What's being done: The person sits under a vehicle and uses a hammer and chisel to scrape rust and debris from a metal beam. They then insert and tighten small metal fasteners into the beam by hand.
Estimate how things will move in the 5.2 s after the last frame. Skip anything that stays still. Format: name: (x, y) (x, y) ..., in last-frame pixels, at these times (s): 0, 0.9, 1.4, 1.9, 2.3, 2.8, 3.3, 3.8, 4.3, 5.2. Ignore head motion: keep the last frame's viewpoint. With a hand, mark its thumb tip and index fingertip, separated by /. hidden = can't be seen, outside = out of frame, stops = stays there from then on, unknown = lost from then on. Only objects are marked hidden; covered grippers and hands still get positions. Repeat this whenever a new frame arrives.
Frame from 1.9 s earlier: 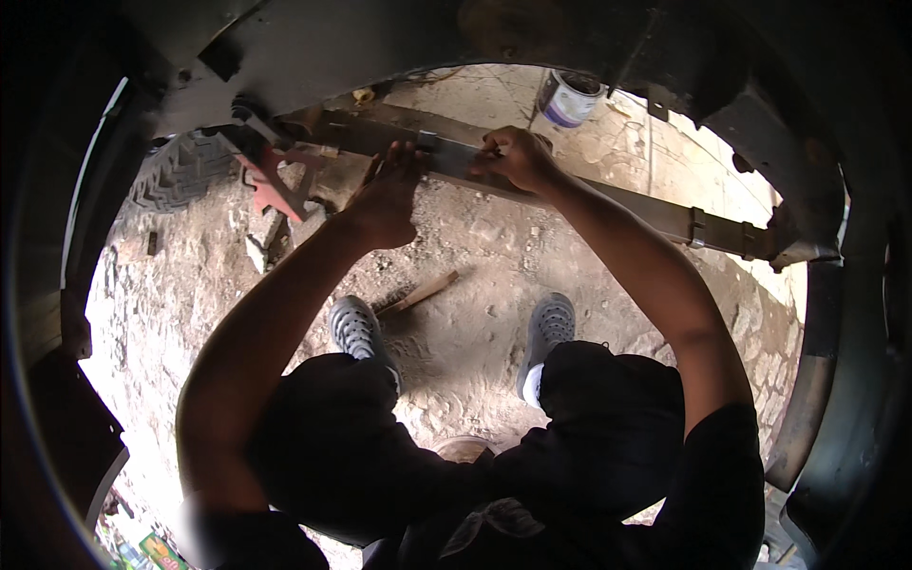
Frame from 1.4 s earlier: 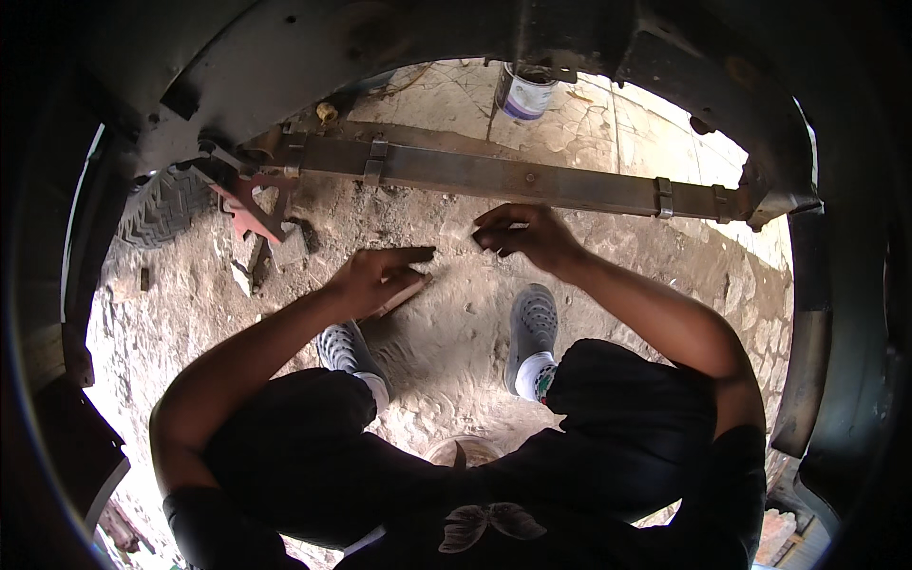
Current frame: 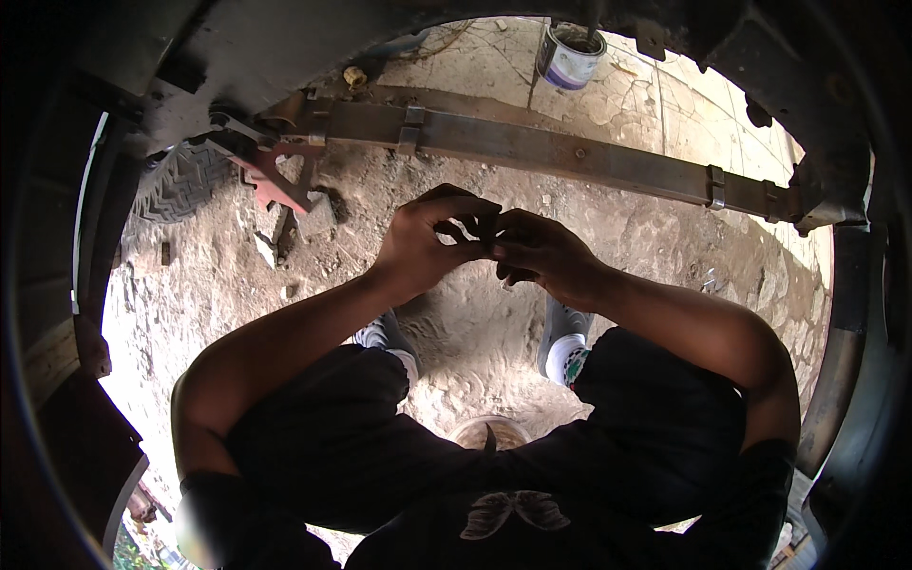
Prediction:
small dark piece of sandpaper: (486, 232) (483, 213) (567, 164) (551, 144) (517, 130) (510, 130) (530, 142) hidden hidden hidden
left hand: (486, 248)/(494, 208) (479, 222)/(490, 203) (482, 239)/(487, 187) (448, 213)/(449, 175) (425, 174)/(430, 133) (424, 191)/(430, 131) (416, 188)/(433, 126) (413, 194)/(433, 127) (409, 201)/(429, 132) (402, 192)/(423, 109)
right hand: (496, 245)/(483, 233) (494, 231)/(483, 188) (536, 162)/(537, 153) (536, 147)/(536, 136) (510, 135)/(513, 129) (502, 135)/(504, 128) (516, 148)/(522, 142) (540, 149)/(540, 145) (526, 151)/(514, 146) (555, 156)/(528, 145)

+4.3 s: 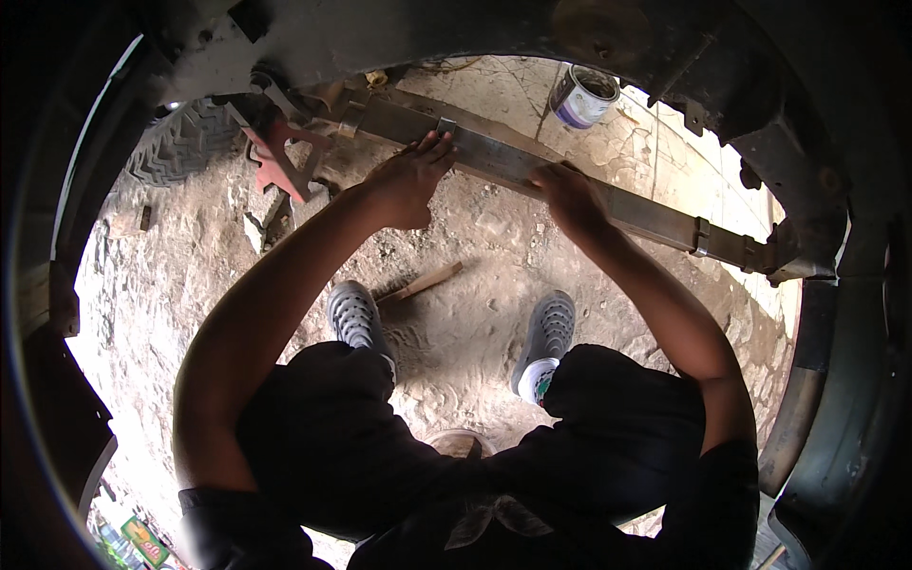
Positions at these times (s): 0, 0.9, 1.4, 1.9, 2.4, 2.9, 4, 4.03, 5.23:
left hand: (423, 209)/(455, 147) (419, 199)/(458, 123) (415, 189)/(445, 116) (417, 184)/(445, 122) (412, 177)/(441, 130) (408, 180)/(440, 132) (418, 193)/(439, 136) (421, 193)/(440, 136) (410, 187)/(437, 130)
right hand: (541, 181)/(531, 175) (565, 191)/(542, 177) (539, 183)/(516, 168) (510, 176)/(483, 160) (548, 193)/(525, 175) (521, 175)/(492, 160) (572, 198)/(545, 182) (561, 192)/(534, 176) (523, 207)/(521, 156)

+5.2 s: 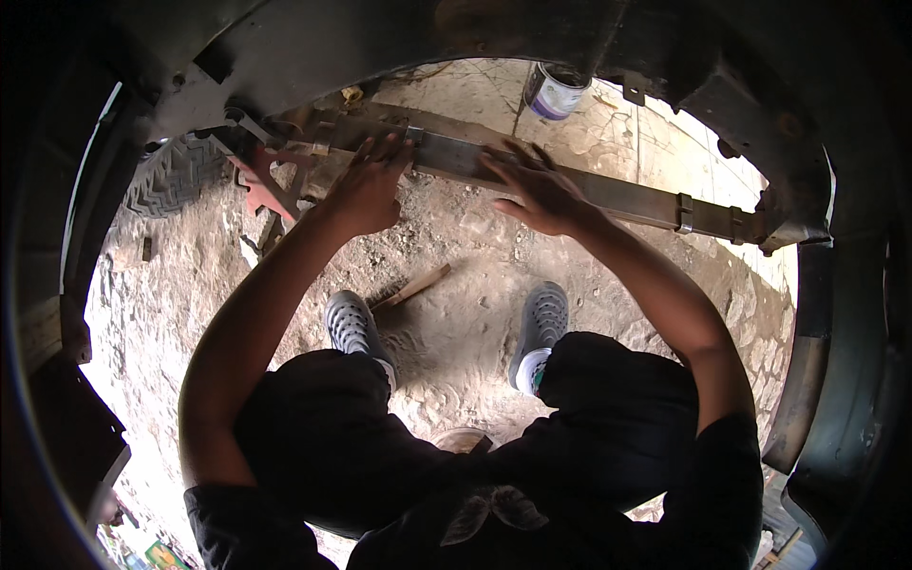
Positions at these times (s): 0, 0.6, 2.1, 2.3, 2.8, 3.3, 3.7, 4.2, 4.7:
small dark piece of sandpaper: hidden hidden hidden hidden hidden (556, 221) (534, 235) (472, 265) (492, 207)
left hand: (384, 197)/(403, 139) (385, 188)/(408, 136) (397, 213)/(410, 142) (399, 214)/(411, 140) (393, 219)/(407, 143) (389, 252)/(415, 201) (449, 276)/(449, 244) (464, 244)/(467, 232) (514, 199)/(509, 199)
right hand: (495, 203)/(487, 153) (440, 192)/(430, 147) (553, 204)/(539, 181) (551, 187)/(540, 168) (556, 207)/(539, 184) (556, 228)/(532, 196) (521, 253)/(512, 226) (575, 207)/(574, 194) (666, 171)/(668, 179)

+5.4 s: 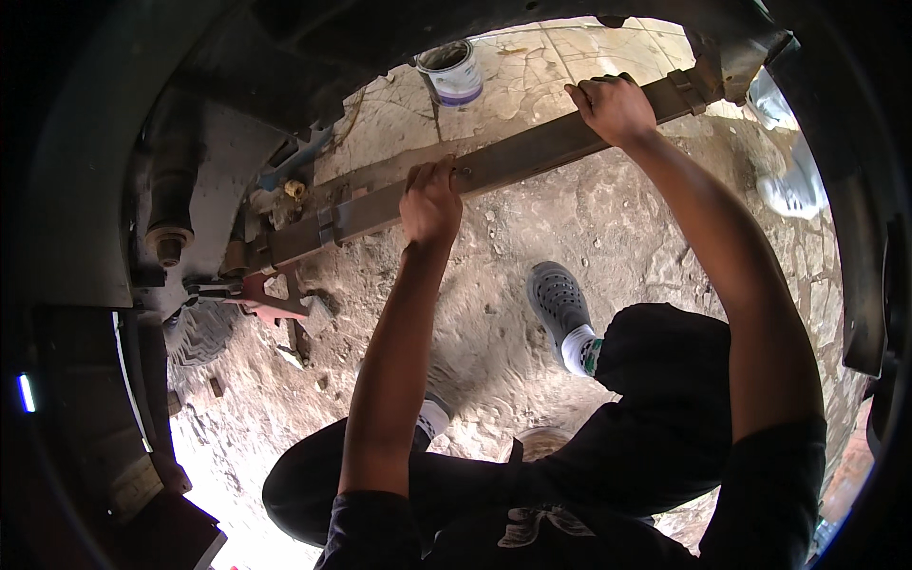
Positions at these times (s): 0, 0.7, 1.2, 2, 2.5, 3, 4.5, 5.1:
left hand: (452, 175)/(453, 163) (455, 184)/(453, 178) (443, 175)/(439, 172) (443, 170)/(439, 167) (449, 181)/(445, 176) (459, 192)/(455, 189) (455, 191)/(449, 187) (461, 179)/(452, 177)
right hand: (570, 87)/(590, 98) (568, 101)/(586, 104) (563, 98)/(584, 103) (562, 114)/(572, 107) (563, 112)/(576, 108) (566, 111)/(581, 109) stops

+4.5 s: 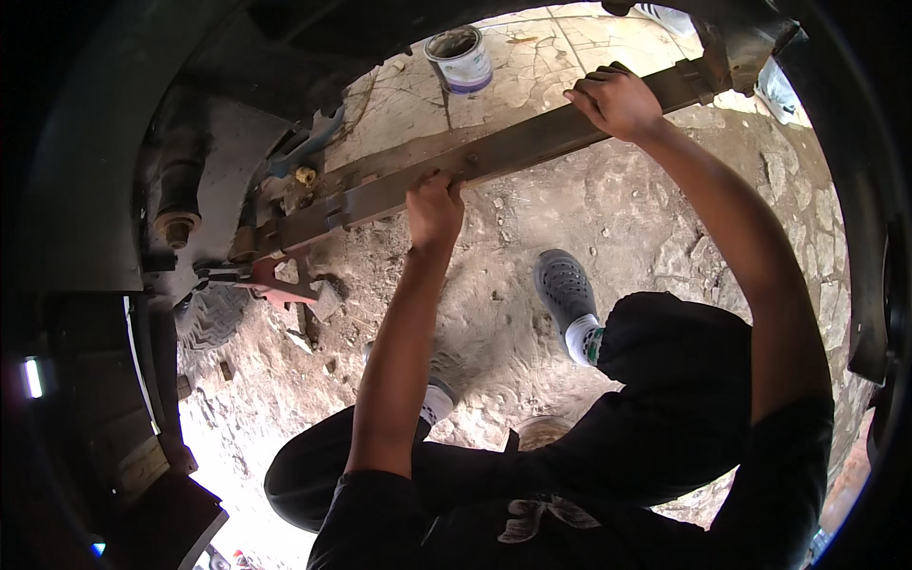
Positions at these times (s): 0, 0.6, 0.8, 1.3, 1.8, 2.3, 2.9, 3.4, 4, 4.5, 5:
left hand: (460, 178)/(455, 174) (466, 166)/(458, 163) (461, 156)/(455, 153) (457, 158)/(447, 160) (456, 174)/(450, 174) (458, 162)/(450, 160) (463, 167)/(458, 159) (468, 175)/(474, 166) (493, 149)/(496, 147) (503, 156)/(503, 154) (492, 143)/(490, 140)

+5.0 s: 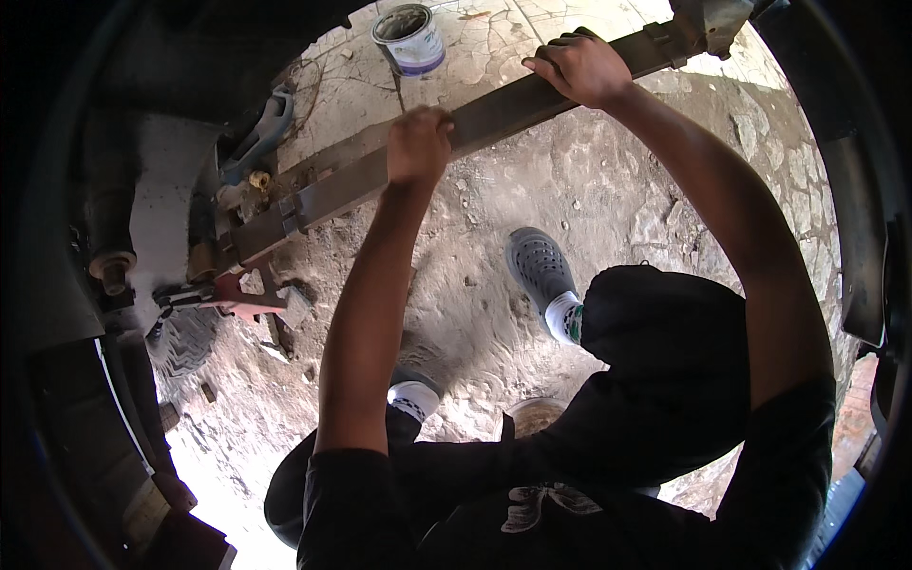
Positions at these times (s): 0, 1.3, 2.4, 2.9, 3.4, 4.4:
left hand: (451, 122)/(448, 120) (467, 117)/(461, 110) (470, 124)/(462, 113) (475, 115)/(467, 104) (478, 117)/(473, 105) (492, 131)/(481, 119)

